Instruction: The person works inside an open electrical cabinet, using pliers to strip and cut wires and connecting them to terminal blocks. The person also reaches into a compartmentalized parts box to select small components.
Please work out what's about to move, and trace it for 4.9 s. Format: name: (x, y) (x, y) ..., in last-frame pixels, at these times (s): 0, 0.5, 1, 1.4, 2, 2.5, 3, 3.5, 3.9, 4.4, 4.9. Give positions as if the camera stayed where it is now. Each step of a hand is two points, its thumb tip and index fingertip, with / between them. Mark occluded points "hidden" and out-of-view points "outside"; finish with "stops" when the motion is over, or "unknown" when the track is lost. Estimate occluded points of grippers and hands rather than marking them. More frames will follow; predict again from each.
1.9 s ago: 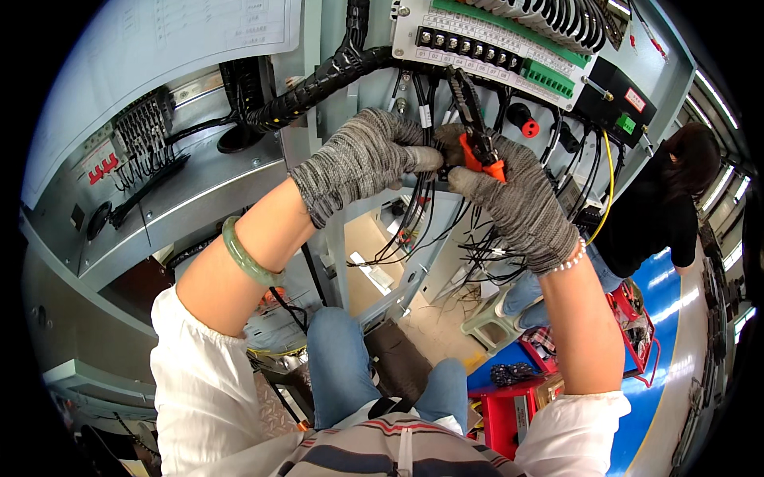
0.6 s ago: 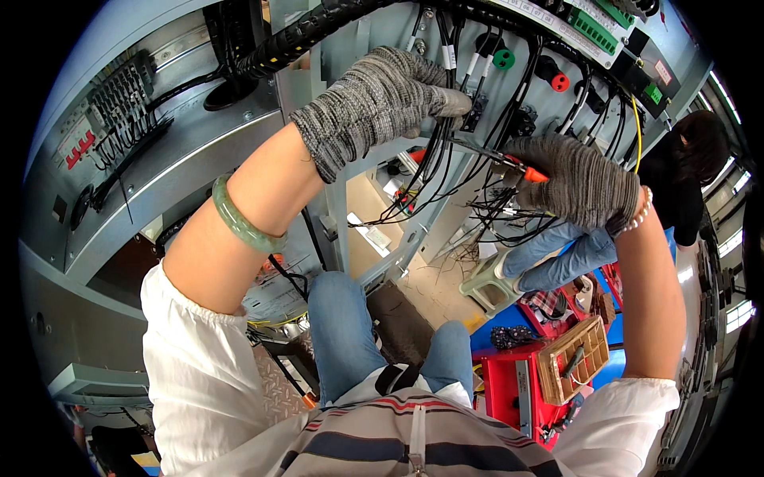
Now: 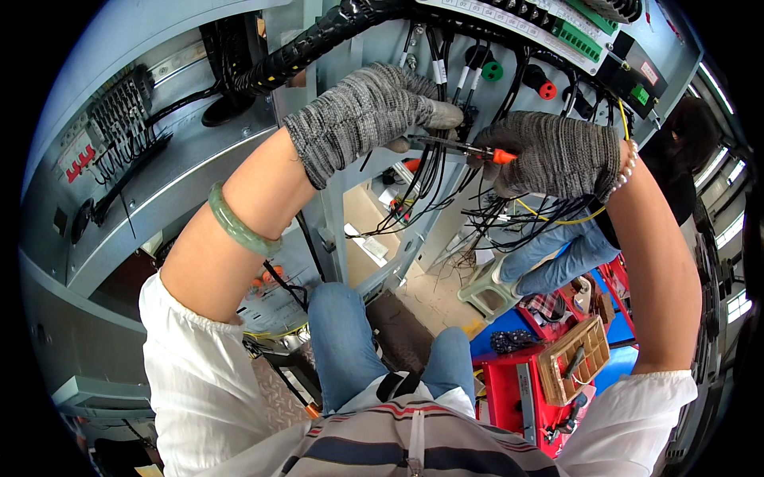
orange-handled wire stripper pliers: (481, 153) (479, 156) (473, 155) (471, 155) (471, 153) (471, 154) (472, 153) (466, 155) (464, 153) (464, 159) (497, 264)
right hand: (510, 191)/(493, 165) (504, 191)/(492, 169) (494, 178)/(496, 170) (490, 179)/(499, 171) (488, 177)/(497, 164) (489, 177)/(497, 170) (482, 172)/(503, 168) (481, 177)/(497, 173) (482, 178)/(491, 174) (480, 178)/(498, 174) (482, 289)/(473, 270)

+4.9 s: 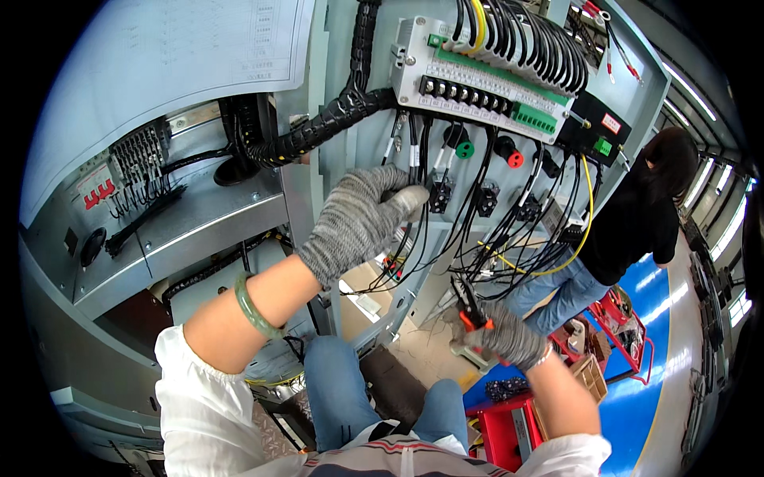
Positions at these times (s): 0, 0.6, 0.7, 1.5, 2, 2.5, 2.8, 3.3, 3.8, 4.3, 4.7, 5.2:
orange-handled wire stripper pliers: (473, 315) (476, 202) (474, 198) (444, 196) (445, 201) (464, 190) (466, 228) (428, 210) (422, 213) (421, 215) (415, 219) (487, 316)
left hand: (426, 197)/(412, 202) (385, 181)/(377, 173) (389, 177)/(384, 181) (403, 183)/(387, 185) (402, 185)/(392, 191) (407, 189)/(393, 196) (408, 188)/(389, 185) (407, 187)/(385, 188) (409, 187)/(385, 190) (408, 188)/(393, 182) (402, 190)/(384, 191) (410, 328)/(413, 295)
right hand: (460, 338)/(452, 322) (444, 230)/(440, 176) (443, 227)/(436, 179) (419, 228)/(411, 186) (418, 236)/(411, 186) (448, 228)/(437, 192) (478, 250)/(476, 233) (443, 232)/(447, 221) (435, 248)/(435, 225) (433, 246)/(441, 228) (426, 243)/(451, 230) (452, 344)/(438, 292)

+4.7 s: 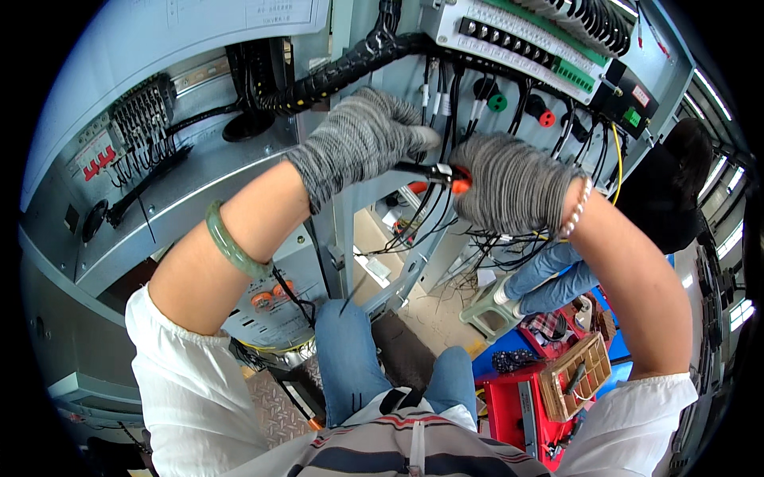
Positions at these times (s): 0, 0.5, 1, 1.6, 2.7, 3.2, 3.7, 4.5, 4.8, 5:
orange-handled wire stripper pliers: (444, 174) (520, 280) (488, 293) (508, 317) (509, 319) (514, 322) (517, 321) (527, 195) (506, 154) (506, 149)
left hand: (432, 143)/(412, 144) (436, 290)/(439, 255) (454, 327)/(457, 311) (424, 181)/(387, 139) (432, 135)/(431, 150) (466, 224)/(467, 193) (420, 177)/(432, 146) (445, 141)/(451, 118) (450, 125)/(444, 109) (448, 126)/(446, 106)
right hand: (456, 199)/(481, 189) (484, 308)/(469, 252) (455, 335)/(454, 284) (483, 346)/(476, 311) (482, 349)/(484, 312) (489, 352)/(486, 311) (489, 345)/(489, 313) (521, 221)/(540, 169) (507, 192)/(534, 133) (505, 186)/(533, 125)

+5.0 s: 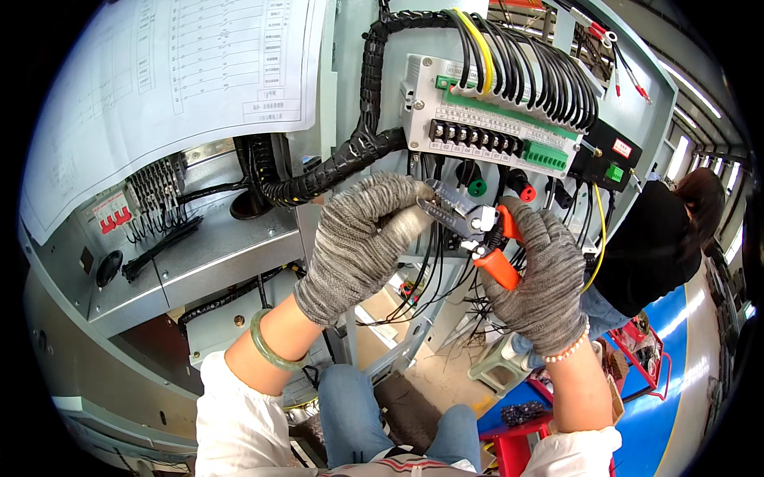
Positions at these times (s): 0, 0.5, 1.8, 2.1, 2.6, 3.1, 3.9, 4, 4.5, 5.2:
orange-handled wire stripper pliers: (483, 229) (472, 220) (466, 233) (483, 241) (465, 245) (517, 257) (491, 233) (491, 231) stops
left hand: (425, 216)/(423, 196) (426, 216)/(424, 196) (439, 215)/(425, 207) (438, 222)/(416, 214) (406, 235)/(410, 206) (400, 237)/(420, 225) (445, 216)/(448, 198) (447, 214)/(451, 195) (446, 212)/(454, 193) (448, 213)/(452, 199)
right hand: (484, 263)/(508, 203) (475, 261)/(501, 195) (456, 271)/(475, 228) (465, 272)/(486, 230) (443, 304)/(429, 243) (486, 309)/(489, 243) (488, 267)/(517, 211) (487, 266)/(517, 208) (482, 267)/(512, 206) (486, 264)/(508, 209)

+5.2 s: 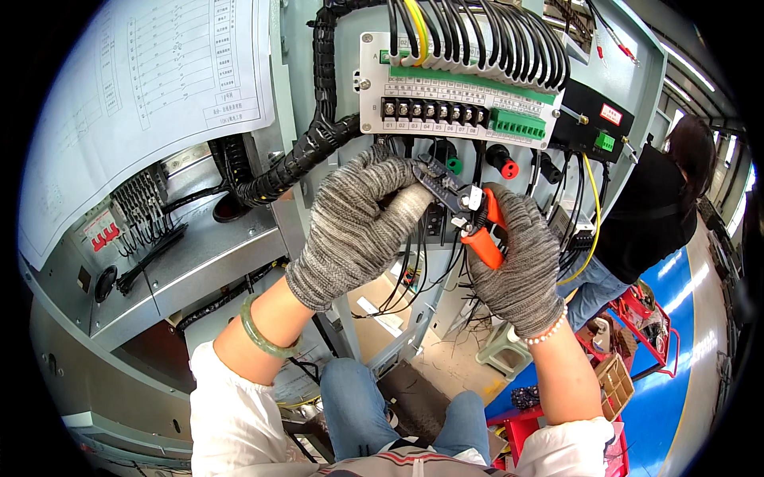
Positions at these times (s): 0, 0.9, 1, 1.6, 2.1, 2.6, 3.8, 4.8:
orange-handled wire stripper pliers: (470, 210) (464, 219) (463, 219) (508, 233) (453, 228) (508, 259) (479, 203) (470, 214)
left hand: (422, 197)/(427, 182) (424, 201)/(418, 193) (425, 201)/(419, 193) (407, 208)/(408, 189) (396, 205)/(404, 177) (429, 213)/(428, 182) (433, 188)/(436, 162) (438, 196)/(419, 181)
right hand: (474, 249)/(491, 188) (457, 254)/(484, 201) (458, 254)/(486, 201) (467, 273)/(463, 230) (424, 294)/(415, 239) (482, 306)/(488, 242) (477, 241)/(503, 177) (464, 246)/(493, 197)

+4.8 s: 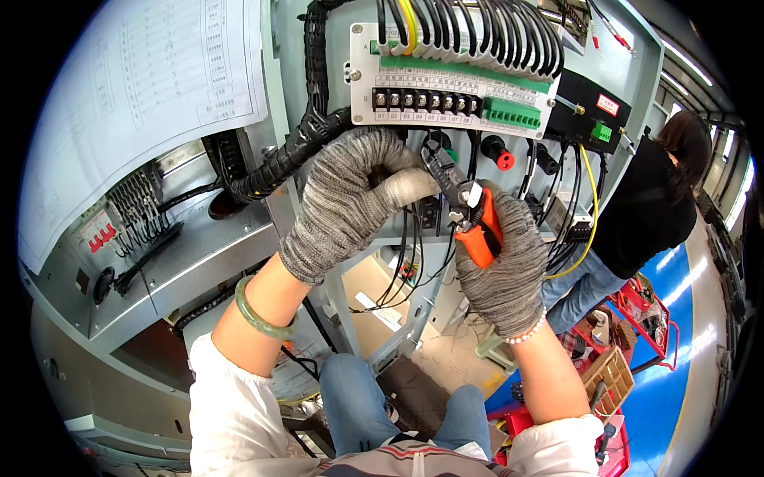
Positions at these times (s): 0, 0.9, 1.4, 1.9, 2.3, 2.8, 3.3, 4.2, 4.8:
orange-handled wire stripper pliers: (467, 205) (488, 222) (504, 224) (495, 208) (492, 208) (488, 211) (454, 221) (486, 225) (520, 232)
left hand: (433, 187)/(414, 173) (414, 215)/(439, 195) (451, 202)/(445, 173) (452, 189)/(456, 172) (453, 186)/(452, 168) (451, 193)/(451, 181) (447, 191)/(438, 185) (425, 203)/(433, 179) (461, 208)/(463, 185)
right hand: (461, 238)/(489, 188) (465, 298)/(440, 225) (495, 253)/(521, 198) (487, 244)/(518, 182) (478, 244)/(514, 185) (484, 241)/(504, 196) (456, 253)/(477, 204) (461, 294)/(440, 228) (505, 274)/(523, 212)

